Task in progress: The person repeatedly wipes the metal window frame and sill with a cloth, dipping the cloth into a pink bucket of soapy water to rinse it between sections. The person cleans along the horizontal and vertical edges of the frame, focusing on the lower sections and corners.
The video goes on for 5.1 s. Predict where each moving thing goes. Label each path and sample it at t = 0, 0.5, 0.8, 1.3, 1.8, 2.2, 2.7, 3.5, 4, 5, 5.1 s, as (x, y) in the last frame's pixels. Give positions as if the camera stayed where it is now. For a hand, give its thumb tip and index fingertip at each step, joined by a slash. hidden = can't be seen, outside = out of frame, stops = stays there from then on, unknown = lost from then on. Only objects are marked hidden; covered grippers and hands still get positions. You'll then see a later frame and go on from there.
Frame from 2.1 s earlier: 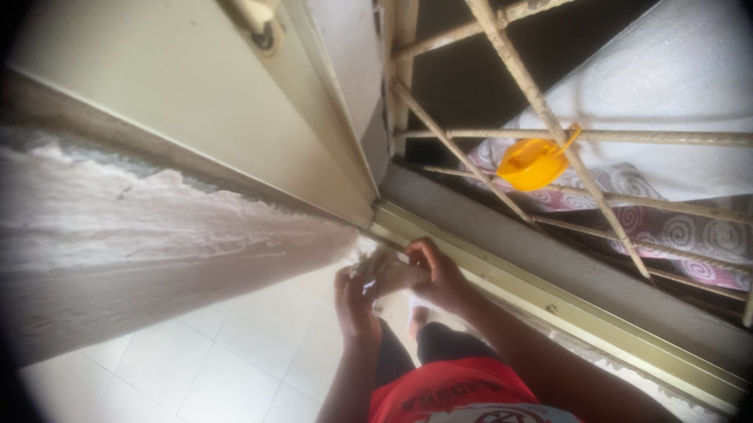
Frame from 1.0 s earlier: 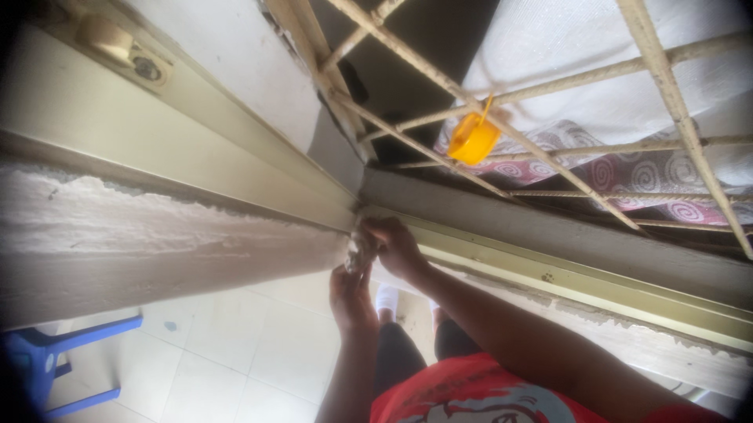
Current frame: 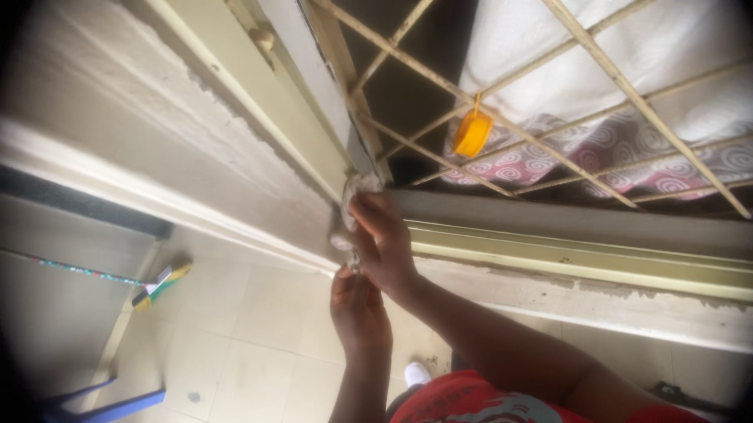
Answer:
dirty whitish cleaning cloth: (352, 209) (324, 215) (318, 197) (312, 147) (348, 179) (375, 210) (398, 231) (403, 237) stops
left hand: (364, 274)/(362, 265) (332, 256)/(337, 247) (336, 227)/(328, 206) (364, 216)/(341, 170) (363, 211)/(361, 183) (385, 234)/(383, 217) (401, 254)/(404, 245) (405, 261)/(413, 249) (399, 259)/(407, 250) (406, 259)/(419, 252) (407, 259)/(420, 253)
right hand: (357, 227)/(352, 212) (334, 190)/(324, 187) (327, 162)/(318, 149) (317, 114)/(312, 102) (350, 160)/(354, 163) (378, 202)/(380, 203) (410, 225)/(411, 223) (405, 232)/(405, 231) (408, 246)/(401, 227) (417, 242)/(406, 230) (418, 243)/(410, 231)

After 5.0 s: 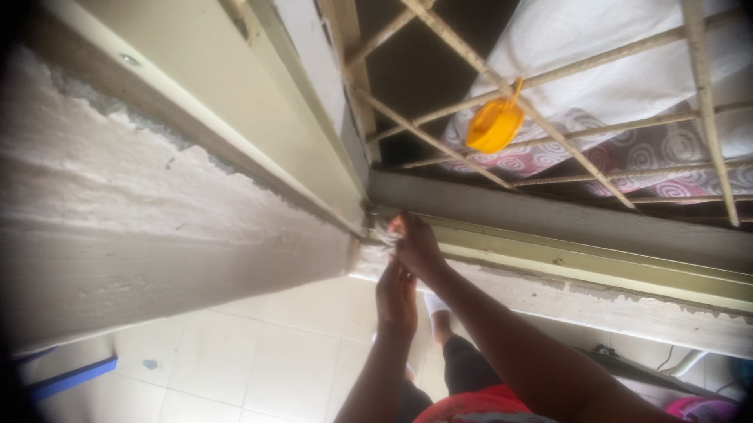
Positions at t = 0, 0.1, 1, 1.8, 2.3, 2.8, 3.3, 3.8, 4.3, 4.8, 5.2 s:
dirty whitish cleaning cloth: (385, 235) (385, 236) (377, 230) (469, 392) outside outside (646, 408) (630, 395) (633, 387) (624, 407) (630, 401)
left hand: (394, 262)/(408, 253) (395, 263)/(409, 255) (395, 250)/(405, 243) (432, 394)/(435, 393) outside/(476, 392) outside (638, 414)/(630, 384) (639, 399)/(614, 388) (626, 381)/(609, 380) (627, 388)/(611, 380) (635, 391)/(610, 383)
right hand: (404, 240)/(393, 227) (406, 241)/(396, 229) (389, 240)/(380, 221) (489, 397)/(486, 367) outside outside outside/(662, 413) (632, 398)/(633, 402) (646, 401)/(653, 395) (646, 402)/(636, 401) (632, 406)/(632, 399)

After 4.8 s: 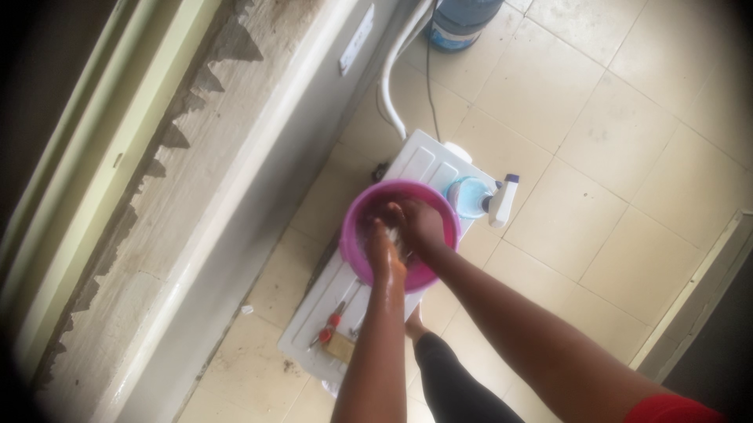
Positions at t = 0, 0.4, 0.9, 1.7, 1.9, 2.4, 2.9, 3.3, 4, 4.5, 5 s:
dirty whitish cleaning cloth: (394, 235) (387, 229) (399, 231) (405, 239) (380, 226) (399, 217) (390, 239) outside outside outside outside
left hand: (371, 223)/(375, 220) (366, 227)/(367, 232) (380, 218)/(393, 236) (397, 226)/(389, 221) (402, 224)/(391, 217) (413, 229)/(410, 234) (416, 251)/(404, 250) outside outside outside outside
right hand: (394, 209)/(395, 215) (388, 234)/(387, 222) (406, 220)/(398, 217) (378, 203)/(370, 209) (383, 195)/(376, 204) (403, 191)/(397, 193) (375, 236)/(372, 228) outside/(271, 418) outside outside outside

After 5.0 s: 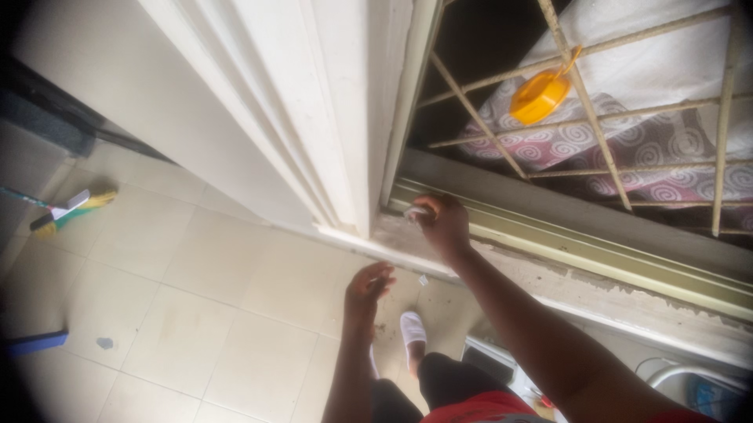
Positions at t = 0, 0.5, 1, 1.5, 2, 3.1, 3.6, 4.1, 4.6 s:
dirty whitish cleaning cloth: (418, 213) (410, 197) (399, 257) (392, 211) (394, 202) (390, 249) (383, 280) (414, 295) (548, 375)
left hand: (387, 277)/(386, 265) (376, 276)/(376, 266) (388, 271)/(389, 257) (381, 253)/(380, 231) (369, 269)/(368, 249) (357, 270)/(358, 254) (356, 277)/(361, 259) (401, 276)/(406, 265) (518, 345)/(521, 335)
right hand: (413, 214)/(417, 205) (410, 199)/(411, 198) (394, 250)/(407, 248) (396, 203)/(401, 213) (398, 201)/(399, 205) (402, 248)/(394, 252) (384, 276)/(391, 273) (455, 291)/(448, 280) (570, 392)/(580, 362)

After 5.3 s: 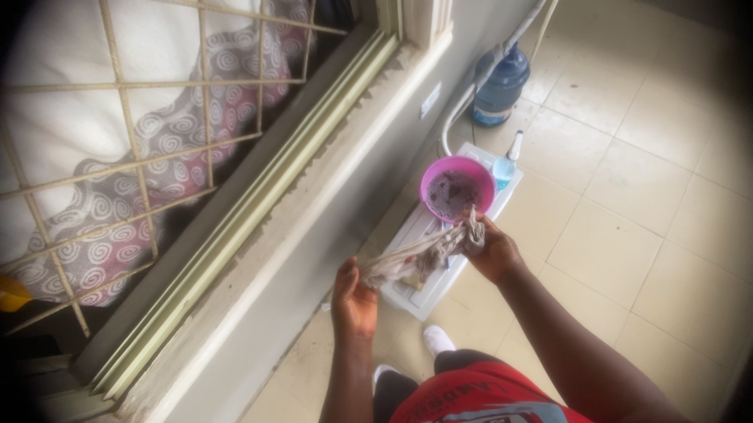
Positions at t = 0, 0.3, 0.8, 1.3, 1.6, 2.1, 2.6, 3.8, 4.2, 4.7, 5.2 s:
dirty whitish cleaning cloth: (429, 253) (387, 289) (274, 367) (179, 403) (87, 385) outside (134, 387) (142, 377) (52, 414) outside outside
left hand: (357, 271)/(351, 258) (352, 284)/(349, 270) (242, 373)/(260, 353) (163, 421)/(167, 407) outside/(142, 420) outside outside outside outside/(158, 421) outside outside
right hand: (478, 227)/(467, 214) (413, 291)/(401, 269) (260, 352)/(254, 347) (171, 406)/(176, 399) (87, 393)/(86, 377) outside (139, 398)/(134, 384) (157, 375)/(151, 375) (62, 409)/(38, 420) outside outside

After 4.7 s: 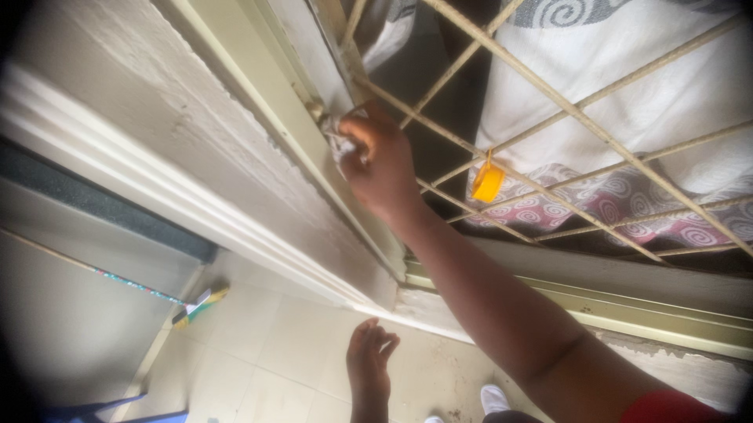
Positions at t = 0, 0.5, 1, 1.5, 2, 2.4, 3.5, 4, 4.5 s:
dirty whitish cleaning cloth: (340, 140) (356, 155) outside (298, 120) outside outside hidden hidden hidden
left hand: (372, 328)/(376, 322) (391, 304)/(397, 301) (359, 225)/(353, 213) (311, 204)/(312, 197) (297, 207)/(298, 198) (252, 128)/(247, 112) (159, 26)/(128, 35) outside outside/(111, 42)
right hand: (350, 150)/(337, 133) (353, 170)/(341, 160) outside (300, 126)/(295, 92) unknown

